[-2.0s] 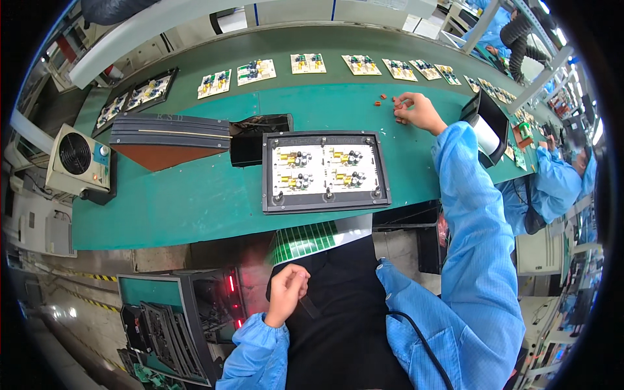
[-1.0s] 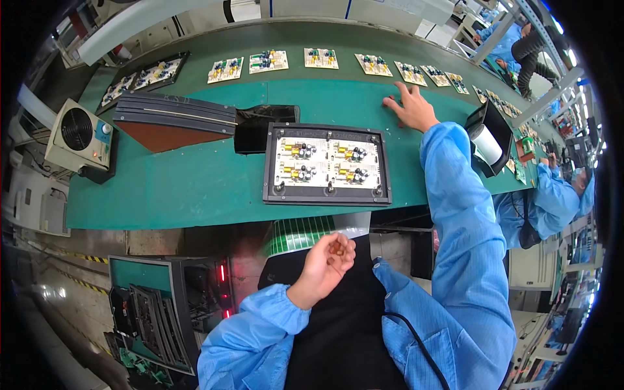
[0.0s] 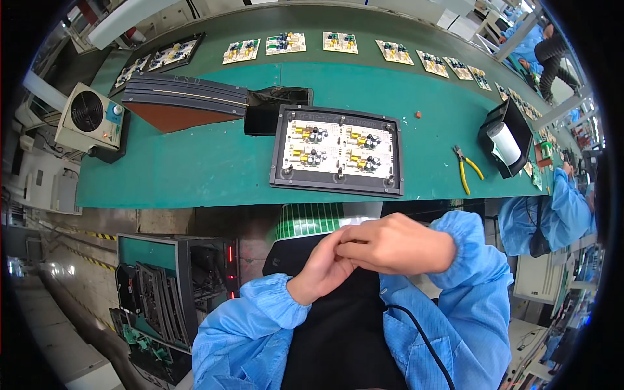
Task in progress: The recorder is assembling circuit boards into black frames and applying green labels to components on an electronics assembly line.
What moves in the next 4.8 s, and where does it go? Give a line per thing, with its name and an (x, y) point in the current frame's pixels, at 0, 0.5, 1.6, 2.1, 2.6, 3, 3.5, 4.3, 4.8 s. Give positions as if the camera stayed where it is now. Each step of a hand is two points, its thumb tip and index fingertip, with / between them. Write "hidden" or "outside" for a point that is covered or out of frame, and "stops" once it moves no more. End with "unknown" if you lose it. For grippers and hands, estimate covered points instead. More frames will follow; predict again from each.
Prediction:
green label sheet: (320, 218) (320, 218) (310, 222) (307, 224) (290, 298) (291, 263) (334, 242) (343, 240) (344, 241)
small green label: hidden hidden hidden hidden hidden hidden hidden (363, 205) (369, 231)
small green label: hidden hidden hidden hidden hidden hidden hidden (381, 187) (397, 198)
bunch of small orange caps: (335, 250) (337, 264) hidden hidden hidden hidden hidden hidden hidden
left hand: (340, 229)/(355, 232) (343, 250)/(356, 254) (128, 271)/(130, 272) (142, 245)/(140, 232) (262, 337)/(258, 314) (277, 271)/(269, 261) (330, 241)/(320, 237) (345, 232)/(321, 233) (343, 237)/(329, 229)
right hand: (359, 258)/(352, 248) (418, 115)/(419, 109) (361, 241)/(362, 212) (355, 233)/(345, 222) (336, 358)/(304, 354) (321, 282)/(301, 243) (352, 251)/(354, 242) (361, 245)/(385, 189) (360, 257)/(400, 195)

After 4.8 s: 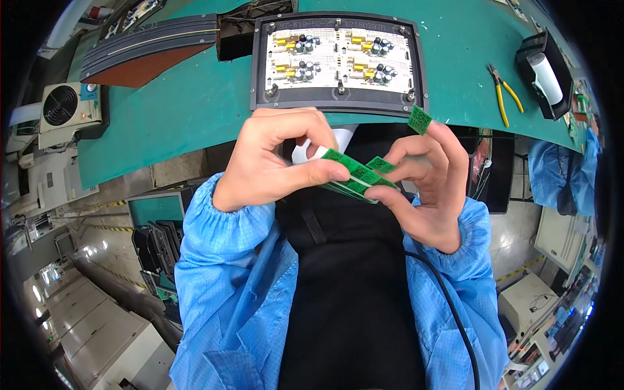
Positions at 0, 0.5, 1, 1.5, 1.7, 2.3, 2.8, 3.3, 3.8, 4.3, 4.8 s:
green label sheet: (351, 175) (353, 168) (358, 167) (358, 176) (327, 155) (338, 152) stops
small green label: hidden hidden (387, 159) (399, 75) stops
small green label: hidden hidden (417, 146) (406, 53) (402, 60) (398, 56) (395, 52) (391, 52) hidden hidden hidden
small green label: (380, 166) (405, 157) (441, 111) (403, 27) (398, 37) (390, 30) (383, 24) (355, 35) (327, 48) (330, 49) (321, 52)
small green label: (419, 121) (430, 155) (483, 111) (393, 9) (386, 22) (369, 0) (364, 1) outside (307, 6) (314, 10) (327, 82)
left hand: (344, 174)/(324, 163) (348, 151)/(325, 159) (360, 146)/(334, 158) (431, 178)/(441, 159) (393, 168)/(403, 139) (222, 11)/(232, 4) (244, 17)/(247, 13) (238, 19)/(241, 15) (265, 22)/(265, 12) (271, 23)/(270, 15) (266, 24)/(259, 31)
right hand: (371, 198)/(423, 117) (397, 181)/(438, 148) (401, 166)/(489, 106) (410, 72)/(405, 13) (406, 81)/(394, 27) (413, 57)/(383, 5) (399, 52)/(369, 1) (398, 48)/outside (329, 41)/(318, 8) (336, 41)/(325, 7) (337, 78)/(346, 73)

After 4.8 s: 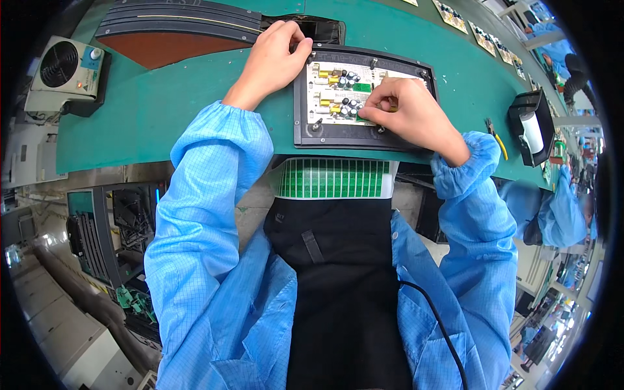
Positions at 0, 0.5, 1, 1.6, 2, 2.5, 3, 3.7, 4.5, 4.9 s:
four-board circuit panel: (363, 96) (363, 96) (363, 96) (363, 96) (363, 96) (363, 96) (373, 94) (468, 50) (397, 144) (405, 167)
left hand: (308, 42)/(296, 46) (309, 39)/(296, 45) (303, 36)/(294, 35) (320, 153)/(312, 129) (299, 60)/(306, 41) (302, 56)/(305, 43) (297, 49)/(304, 40) (296, 42)/(299, 33) (291, 107)/(347, 102) (308, 127)/(362, 124)
right hand: (368, 114)/(375, 110) (366, 115)/(374, 108) (378, 154)/(385, 129) (428, 150)/(439, 135) (428, 81)/(427, 66) (366, 60)/(375, 49) (406, 81)/(407, 70) (488, 75)/(490, 68) (494, 140)/(507, 120) (495, 143)/(499, 132)

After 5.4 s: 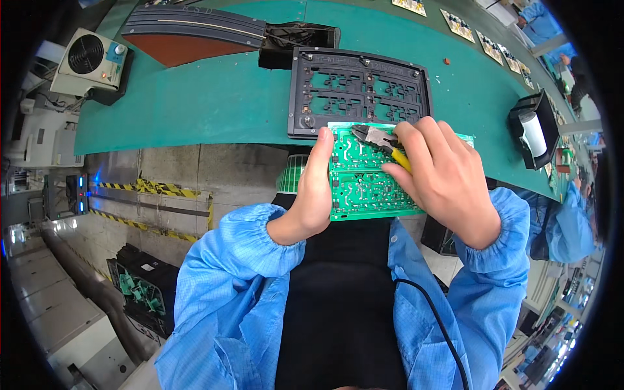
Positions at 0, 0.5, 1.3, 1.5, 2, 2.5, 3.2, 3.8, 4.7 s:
four-board circuit panel: (390, 173) (383, 173) (383, 171) (384, 169) (393, 171) (378, 176) (370, 173) (361, 153) outside
yellow-handled cutters: (388, 145) (377, 141) (381, 138) (378, 172) (460, 139) (449, 150) (451, 155) (495, 114) (493, 128)
left hand: (321, 126)/(378, 132) (314, 127)/(372, 128) (311, 121)/(373, 127) (311, 118)/(371, 126) (290, 116)/(349, 117) (275, 123)/(327, 123) (264, 124)/(316, 121) (261, 116)/(305, 114) outside
right hand: (395, 170)/(401, 131) (392, 161)/(398, 133) (391, 152)/(402, 129) (391, 189)/(402, 158) (459, 151)/(475, 136) (451, 161)/(463, 141) (450, 169)/(467, 151) (496, 124)/(500, 117) outside

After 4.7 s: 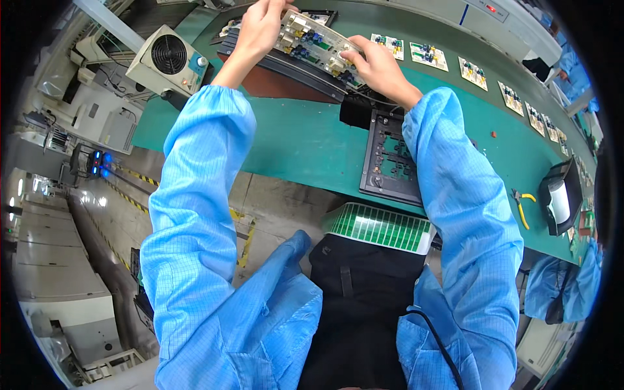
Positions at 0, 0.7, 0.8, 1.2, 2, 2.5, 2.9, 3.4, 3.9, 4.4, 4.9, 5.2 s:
four-board circuit panel: (316, 45) (322, 41) (328, 23) (340, 26) (327, 57) (348, 49) hidden hidden hidden hidden hidden hidden
two-board circuit piece: hidden hidden hidden hidden hidden hidden (437, 68) (535, 207) (527, 212) (524, 214) (518, 204) (517, 198)
black frame with circuit boards: hidden hidden hidden (254, 20) (254, 20) (254, 20) (254, 20) (254, 20) (254, 20) (267, 14) outside outside
left hand: outside/(288, 5) (288, 6)/(290, 16) (285, 6)/(293, 9) (291, 41)/(282, 40) (335, 29)/(315, 25) (352, 15)/(333, 25) (379, 11)/(368, 29) (366, 36)/(357, 35) (291, 18)/(287, 16) (284, 24)/(280, 24) (266, 7)/(262, 8) outside
right hand: (343, 52)/(345, 45) (344, 31)/(350, 22) (375, 27)/(386, 22) (348, 22)/(345, 20) (333, 48)/(341, 46) (369, 29)/(372, 38) (441, 42)/(435, 47) (548, 188)/(541, 187) (543, 202)/(536, 200) (541, 206)/(532, 209) (535, 196)/(526, 198) (534, 189)/(525, 190)

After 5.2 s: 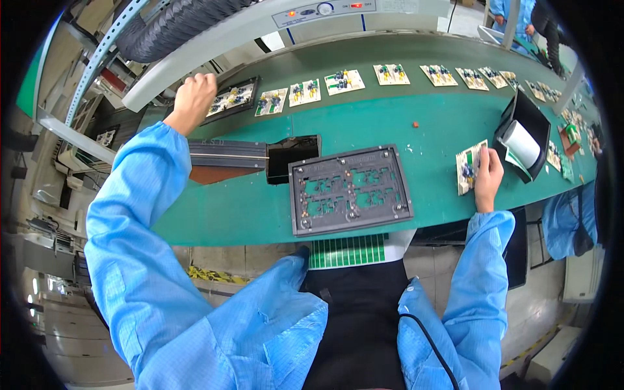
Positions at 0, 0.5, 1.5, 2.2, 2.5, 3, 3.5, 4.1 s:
two-board circuit piece: (471, 168) (467, 162) (470, 166) (475, 170) (478, 172) (474, 155) (299, 99) (247, 98)
black frame with circuit boards: (175, 117) (324, 190) (355, 188) (360, 194) stops
black frame with circuit boards: (232, 98) (232, 98) (232, 98) (230, 102) (231, 100) (205, 117) (205, 117) hidden
left hand: (200, 91)/(202, 85) (361, 177)/(364, 154) (331, 225)/(322, 218) (260, 96)/(262, 90) (260, 92)/(261, 88) (303, 84)/(301, 82) (293, 97)/(297, 96) (245, 92)/(245, 97)
right hand: (484, 149)/(476, 155) (480, 145)/(472, 149) (484, 149)/(476, 151) (487, 152)/(480, 159) (490, 154)/(483, 160) (492, 147)/(484, 152) (445, 181)/(432, 178) (405, 359)/(399, 333)

